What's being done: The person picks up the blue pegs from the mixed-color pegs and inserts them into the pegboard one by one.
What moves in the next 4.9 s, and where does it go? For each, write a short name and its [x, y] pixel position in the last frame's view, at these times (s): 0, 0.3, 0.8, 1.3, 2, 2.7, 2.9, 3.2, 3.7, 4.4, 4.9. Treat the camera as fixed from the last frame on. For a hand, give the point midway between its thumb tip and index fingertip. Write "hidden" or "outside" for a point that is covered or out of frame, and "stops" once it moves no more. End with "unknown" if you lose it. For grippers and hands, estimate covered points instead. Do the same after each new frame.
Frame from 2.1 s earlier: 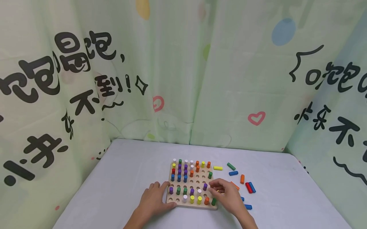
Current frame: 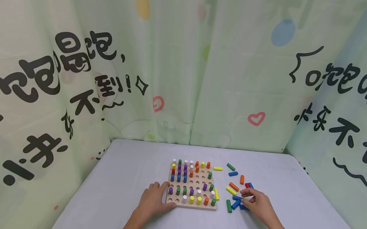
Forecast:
blue wooden peg: [237, 198] [237, 198] [237, 197] [237, 196] [233, 191] [222, 184] [219, 182] [215, 180] [209, 178] [202, 178] [196, 178]
right hand: [243, 194] [243, 195] [243, 195] [242, 195] [238, 191] [228, 184] [225, 182] [221, 180] [215, 179] [208, 178] [203, 177]

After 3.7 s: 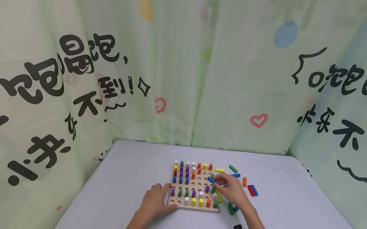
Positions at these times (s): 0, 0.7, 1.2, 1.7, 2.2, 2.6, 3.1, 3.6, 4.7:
blue wooden peg: [211, 180] [204, 180] [198, 180] [195, 181] stops
right hand: [217, 181] [210, 180] [205, 179] [202, 178] [200, 177] [200, 178] [202, 184] [207, 190] [224, 194]

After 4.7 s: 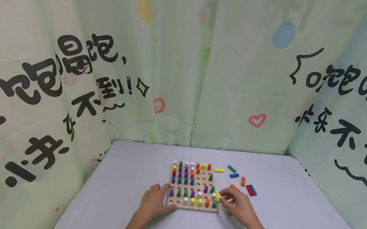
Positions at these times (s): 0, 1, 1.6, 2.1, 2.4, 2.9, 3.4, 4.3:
blue wooden peg: [237, 205] [237, 205] [236, 207] [237, 206] [236, 205] [236, 205] [235, 200] [228, 192]
right hand: [223, 194] [235, 199] [239, 202] [239, 203] [238, 203] [239, 203] [238, 200] [232, 191]

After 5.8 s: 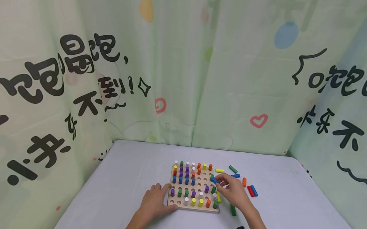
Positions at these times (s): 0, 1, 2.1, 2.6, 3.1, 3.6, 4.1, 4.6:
blue wooden peg: [214, 181] [204, 182] [200, 183] stops
right hand: [219, 181] [210, 179] [204, 178] [206, 179] [210, 182] [220, 187] [230, 192] [239, 196]

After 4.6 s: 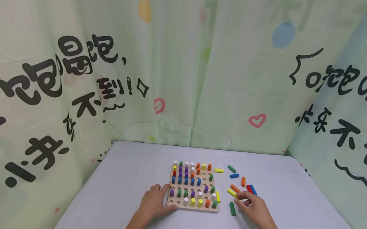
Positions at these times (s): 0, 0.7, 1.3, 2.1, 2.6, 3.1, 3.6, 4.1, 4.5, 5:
blue wooden peg: hidden [245, 206] [246, 206] [242, 202] [237, 195] [229, 188] [221, 184] [214, 182] [210, 183] [207, 184]
right hand: [238, 196] [246, 202] [248, 204] [244, 202] [240, 194] [233, 188] [226, 184] [220, 182] [217, 181] [212, 180]

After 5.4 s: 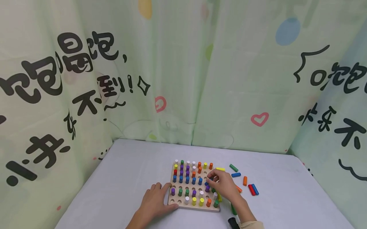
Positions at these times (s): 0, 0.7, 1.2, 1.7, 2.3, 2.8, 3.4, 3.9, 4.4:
right hand: [211, 178] [213, 178] [220, 180] [230, 184] [242, 188] [248, 188] [258, 189] stops

